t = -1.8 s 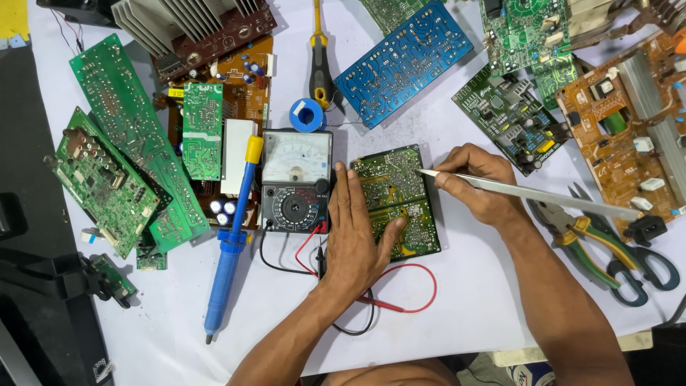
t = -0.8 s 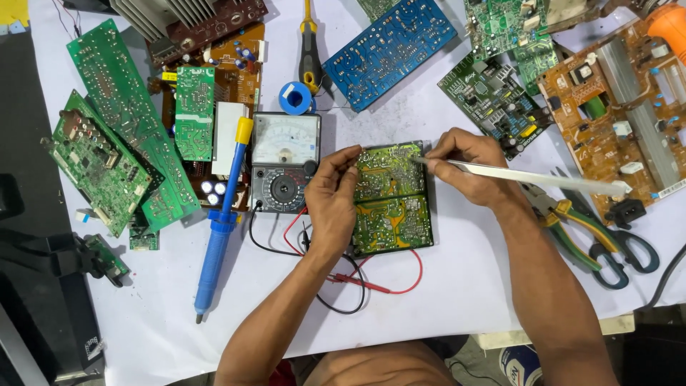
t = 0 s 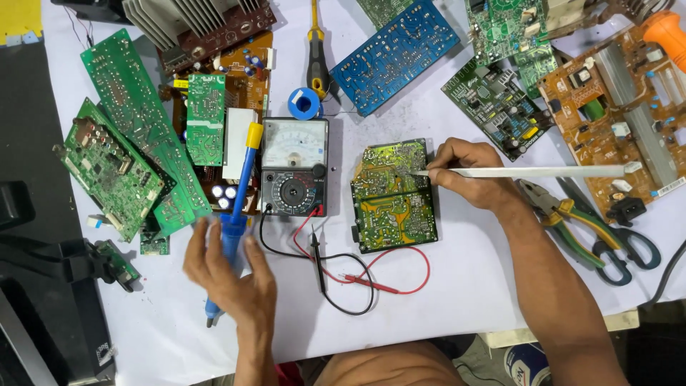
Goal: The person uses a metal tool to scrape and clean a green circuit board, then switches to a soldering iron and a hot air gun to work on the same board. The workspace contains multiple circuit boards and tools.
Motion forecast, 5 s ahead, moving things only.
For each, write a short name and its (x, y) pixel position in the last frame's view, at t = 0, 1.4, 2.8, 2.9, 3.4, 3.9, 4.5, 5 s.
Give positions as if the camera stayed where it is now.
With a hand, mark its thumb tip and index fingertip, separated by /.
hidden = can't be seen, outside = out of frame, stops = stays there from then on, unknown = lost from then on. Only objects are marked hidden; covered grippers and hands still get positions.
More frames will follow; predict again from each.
long metal tweezers: (520, 172) (450, 184) stops
blue desoldering pump with yellow cap: (233, 225) (332, 259) (243, 205) (251, 201) (277, 191) (340, 232) (409, 279) (268, 178)
orange soldering iron: (668, 38) outside (464, 244) (464, 245) (466, 242) (594, 231) (445, 263) (468, 221)
left hand: (246, 234)/(212, 223) (353, 276)/(331, 268) (212, 240)/(259, 175) (225, 233)/(262, 175) (263, 225)/(285, 164) (360, 247)/(340, 227) (405, 294)/(403, 262) (254, 200)/(283, 158)
right hand: (431, 174)/(435, 172) outside (437, 227)/(439, 220) (439, 228)/(442, 222) (438, 220)/(439, 218) (619, 244)/(612, 203) (445, 275)/(428, 235) (443, 210)/(441, 202)

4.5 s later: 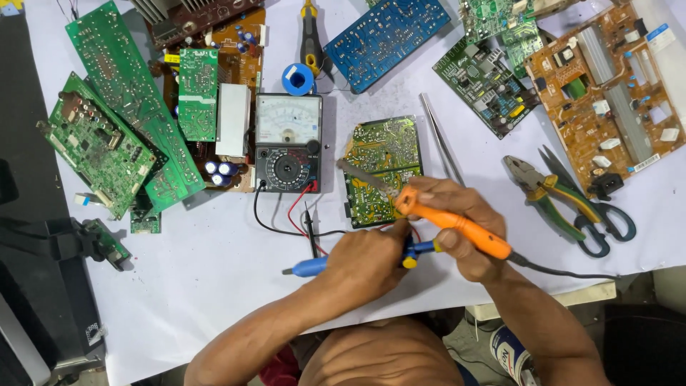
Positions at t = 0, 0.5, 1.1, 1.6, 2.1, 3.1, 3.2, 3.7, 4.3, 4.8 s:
blue desoldering pump with yellow cap: (405, 252) (274, 137) (295, 135) (357, 216) (412, 255) (324, 114) (317, 118) (371, 213) (385, 233) (323, 111)
orange soldering iron: (446, 219) (463, 189) (462, 193) (628, 183) (482, 229) (483, 192) (484, 192) (613, 173) (532, 190) (502, 193)
left hand: (402, 265)/(399, 236) (261, 152)/(286, 118) (291, 156)/(306, 122) (373, 232)/(355, 204) (400, 264)/(403, 248) (326, 136)/(335, 100) (313, 135)/(324, 99) (390, 231)/(371, 205) (370, 251)/(387, 224) (317, 124)/(332, 92)
right hand: (444, 235)/(426, 199) (439, 181)/(436, 174) (440, 184)/(439, 177) (661, 205)/(640, 166) (483, 242)/(458, 210) (458, 180)/(460, 173) (459, 178)/(460, 175) (632, 186)/(626, 142) (527, 193)/(516, 168) (484, 177)/(483, 183)

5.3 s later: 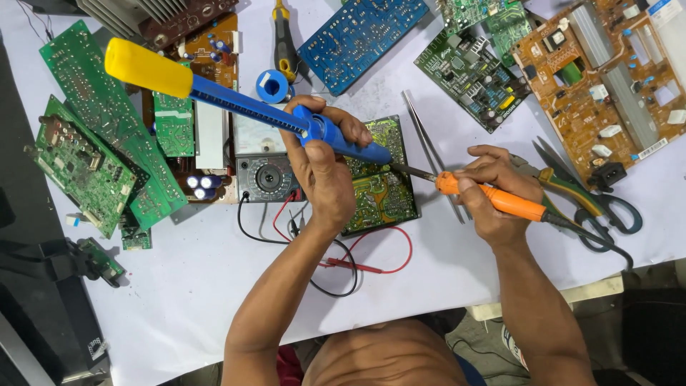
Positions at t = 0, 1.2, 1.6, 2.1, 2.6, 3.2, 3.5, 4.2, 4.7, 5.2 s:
blue desoldering pump with yellow cap: (309, 127) (401, 255) (368, 229) (313, 109) (325, 125) (403, 248) (397, 241) (313, 112) (323, 118) (391, 245)
orange soldering iron: (488, 194) (457, 219) (540, 182) (490, 185) (491, 184) (483, 199) (490, 192) (491, 173) (491, 172) (556, 195)
left hand: (311, 147)/(320, 111) (388, 267)/(390, 249) (364, 247)/(376, 223) (299, 121)/(319, 85) (331, 146)/(336, 110) (399, 259)/(393, 237) (384, 258)/(396, 225) (301, 129)/(311, 86) (320, 136)/(327, 93) (387, 264)/(380, 238)
right hand: (465, 180)/(464, 178) (448, 234)/(437, 201) (529, 174)/(525, 155) (469, 171)/(468, 170) (472, 170)/(470, 171) (494, 214)/(462, 179) (500, 195)/(463, 165) (467, 156)/(465, 156) (467, 156)/(463, 164) (571, 198)/(541, 165)

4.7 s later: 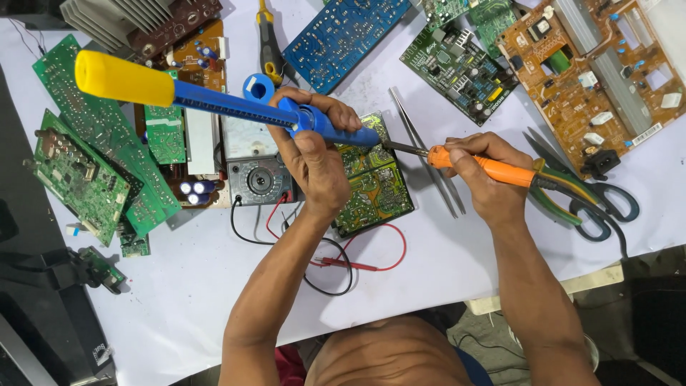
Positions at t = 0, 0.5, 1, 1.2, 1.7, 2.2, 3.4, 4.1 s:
blue desoldering pump with yellow cap: (300, 120) (383, 243) (369, 228) (328, 204) (261, 114) (246, 148) (234, 135) (278, 127)
orange soldering iron: (479, 165) (539, 186) (489, 186) (486, 176) (454, 186) (486, 175) (459, 182) (457, 181)
left hand: (297, 138)/(305, 95) (380, 261)/(372, 236) (356, 242)/(359, 220) (350, 225)/(339, 202) (253, 135)/(275, 91) (235, 190)/(257, 124) (212, 160)/(245, 110) (272, 153)/(287, 106)
right hand: (454, 151)/(452, 158) (552, 188)/(524, 156) (477, 179)/(470, 168) (468, 162)/(468, 159) (433, 174)/(429, 168) (475, 166)/(467, 152) (436, 170)/(437, 163) (433, 170)/(434, 167)

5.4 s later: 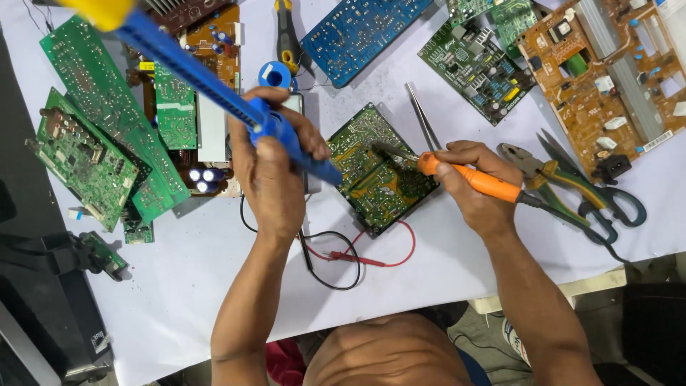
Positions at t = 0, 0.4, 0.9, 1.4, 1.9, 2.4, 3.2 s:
blue desoldering pump with yellow cap: (268, 123) (278, 105) (240, 132) (404, 252) (326, 183) (269, 110) (340, 173)
orange soldering iron: (466, 176) (463, 177) (518, 171) (433, 221) (509, 165) (463, 177) (621, 156)
left hand: (265, 137)/(283, 100) (269, 124)/(283, 81) (266, 136)/(249, 106) (394, 254)/(394, 245) (360, 194)/(341, 175) (260, 132)/(276, 85) (372, 188)/(349, 164)
right hand: (443, 166)/(443, 157) (438, 168)/(439, 159) (507, 159)/(503, 144) (427, 241)/(412, 194) (488, 147)/(485, 142) (444, 165)/(439, 159) (648, 182)/(639, 122)

